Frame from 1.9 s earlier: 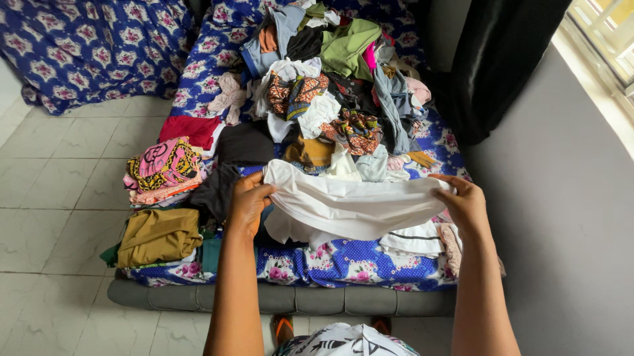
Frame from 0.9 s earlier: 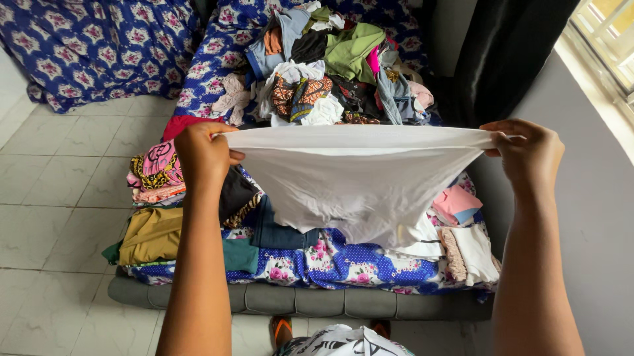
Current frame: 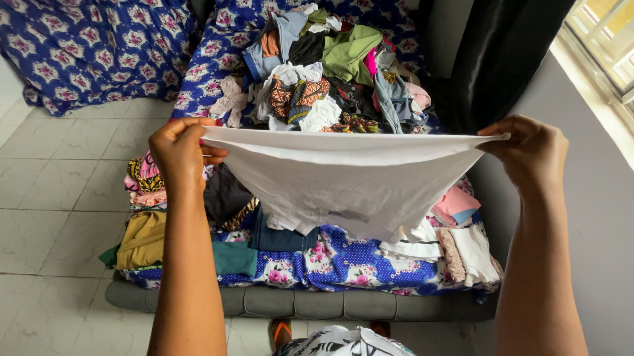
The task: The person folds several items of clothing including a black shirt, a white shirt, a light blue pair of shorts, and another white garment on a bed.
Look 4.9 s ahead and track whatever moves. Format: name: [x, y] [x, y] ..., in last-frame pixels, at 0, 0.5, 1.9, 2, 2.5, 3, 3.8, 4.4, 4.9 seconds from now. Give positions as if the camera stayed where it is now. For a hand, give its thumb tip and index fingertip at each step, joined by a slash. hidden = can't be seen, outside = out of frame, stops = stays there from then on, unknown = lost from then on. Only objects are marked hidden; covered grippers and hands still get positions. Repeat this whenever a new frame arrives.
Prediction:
white T-shirt: [352, 180] [353, 191] [341, 226] [340, 230] [355, 212] [354, 190] [357, 235] [370, 235] [367, 219]
left hand: [202, 129]/[213, 124] [231, 156]/[237, 130] [251, 209]/[255, 212] [250, 210]/[252, 214] [247, 189]/[241, 179] [242, 160]/[239, 154] [286, 162]/[285, 153] [359, 187]/[355, 167] [338, 184]/[340, 191]
right hand: [482, 144]/[486, 129] [499, 149]/[498, 129] [443, 194]/[432, 197] [450, 190]/[437, 194] [468, 185]/[482, 167] [483, 172]/[488, 159] [413, 195]/[406, 193] [365, 191]/[368, 181] [377, 177]/[376, 168]

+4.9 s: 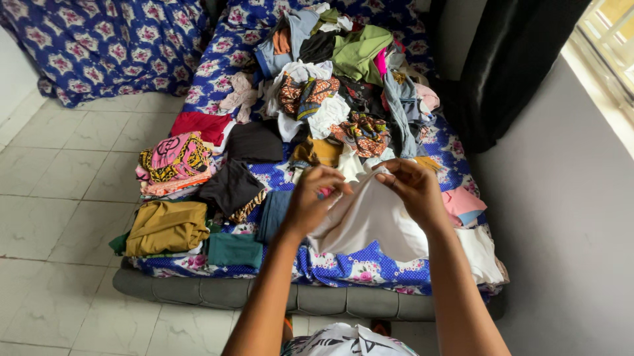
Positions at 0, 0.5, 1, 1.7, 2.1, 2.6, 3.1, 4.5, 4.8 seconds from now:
white T-shirt: [369, 220] [391, 199] [396, 198] [397, 194] [386, 205] [355, 210] [327, 231] [327, 212] [335, 219]
left hand: [341, 183]/[343, 190] [347, 217]/[334, 202] [331, 208]/[325, 197] [330, 201]/[337, 195] [346, 196]/[345, 180] [346, 213]/[344, 193] [324, 217]/[323, 210] [308, 190]/[320, 191] [318, 202]/[330, 208]
right hand: [380, 178]/[379, 169] [418, 160]/[419, 153] [444, 163]/[443, 160] [450, 157]/[450, 154] [454, 163]/[456, 163] [418, 128]/[419, 124] [388, 199]/[392, 192] [402, 172]/[403, 172] [372, 189]/[356, 199]

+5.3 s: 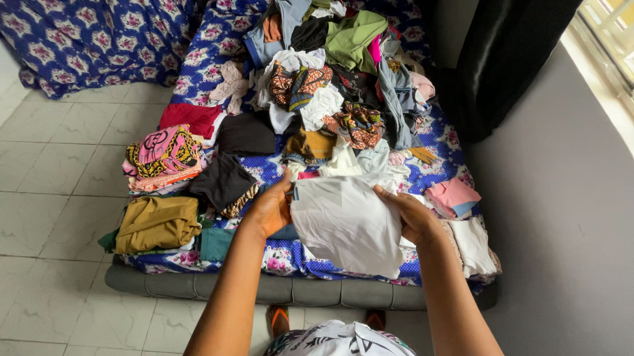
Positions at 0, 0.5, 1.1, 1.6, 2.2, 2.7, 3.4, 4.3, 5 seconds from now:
white T-shirt: [347, 222] [349, 251] [348, 205] [347, 220] [348, 213] [350, 211] [309, 202] [314, 175] [256, 190]
left hand: [287, 172]/[308, 184] [317, 222]/[305, 208] [319, 216]/[319, 205] [319, 227]/[314, 208] [327, 236]/[314, 222] [314, 215]/[328, 216] [260, 193]/[276, 194] [277, 178]/[296, 188] [225, 185]/[227, 185]
right hand: [380, 190]/[372, 201] [369, 224]/[388, 219] [370, 213]/[383, 210] [370, 227]/[382, 225] [368, 214]/[361, 219] [380, 190]/[370, 193] [365, 164]/[342, 178] [332, 149]/[323, 152] [280, 171]/[277, 183]

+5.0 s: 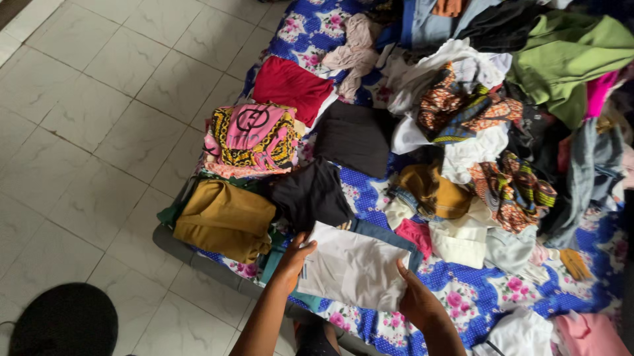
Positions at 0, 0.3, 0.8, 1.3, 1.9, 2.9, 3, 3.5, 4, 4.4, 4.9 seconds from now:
white T-shirt: [355, 267] [329, 243] [327, 213] [315, 198] [296, 208] stops
light blue shorts: [511, 248] [511, 248] [511, 248] [511, 248] [511, 248] [511, 248] [511, 248] [517, 246] [535, 281] [598, 341] outside
left hand: [316, 243]/[315, 233] [293, 223]/[292, 215] [300, 185]/[304, 169] [322, 194]/[313, 170] [347, 224]/[336, 206] [519, 294]/[514, 286] [515, 293]/[510, 284] [475, 296]/[470, 289] [539, 294]/[520, 258] outside/[575, 311] outside
right hand: [402, 266]/[384, 265] [361, 254]/[363, 242] [343, 232]/[342, 227] [334, 237]/[335, 236] [380, 246]/[377, 241] [540, 285]/[526, 275] [540, 280]/[528, 273] [518, 253]/[500, 243] outside outside outside

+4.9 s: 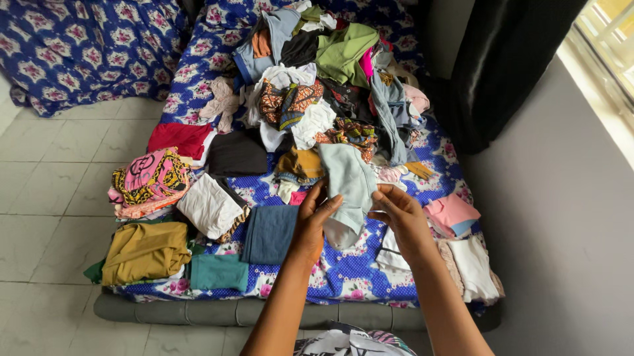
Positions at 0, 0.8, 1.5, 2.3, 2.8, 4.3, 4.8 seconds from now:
light blue shorts: [348, 191] [336, 203] [339, 228] [357, 252] [347, 254] [360, 235] [345, 238]
left hand: [339, 199]/[335, 175] [328, 215]/[329, 193] [341, 226]/[343, 214] [346, 268]/[344, 239] [322, 250]/[335, 241] [330, 236]/[325, 222] [301, 226]/[314, 218]
right hand: [377, 196]/[374, 193] [378, 223]/[379, 213] [347, 238]/[353, 218] [384, 233]/[371, 232] [368, 232]/[361, 232] [386, 219]/[392, 221] [379, 237]/[389, 209]

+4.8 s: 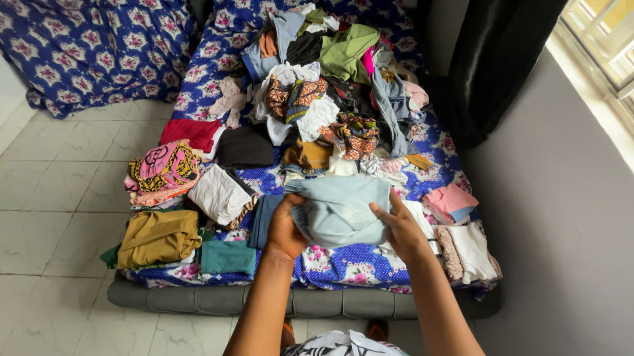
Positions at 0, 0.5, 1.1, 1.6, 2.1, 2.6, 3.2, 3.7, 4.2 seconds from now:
light blue shorts: [340, 210] [335, 203] [346, 209] [332, 198] [345, 207] [339, 205] [338, 189] [350, 190] [358, 200]
left hand: [299, 198]/[311, 192] [267, 192]/[312, 185] [318, 203]/[318, 196] [323, 209]/[329, 193] [296, 181]/[317, 180] [354, 211]/[335, 212] [315, 176]/[310, 166] [306, 171]/[318, 162] [320, 179]/[330, 137]
right hand: [372, 208]/[382, 185] [392, 203]/[388, 172] [382, 209]/[386, 180] [371, 193]/[357, 200] [401, 187]/[400, 176] [358, 182]/[353, 171] [387, 176]/[377, 172] [394, 169]/[395, 154] [393, 181]/[393, 161]

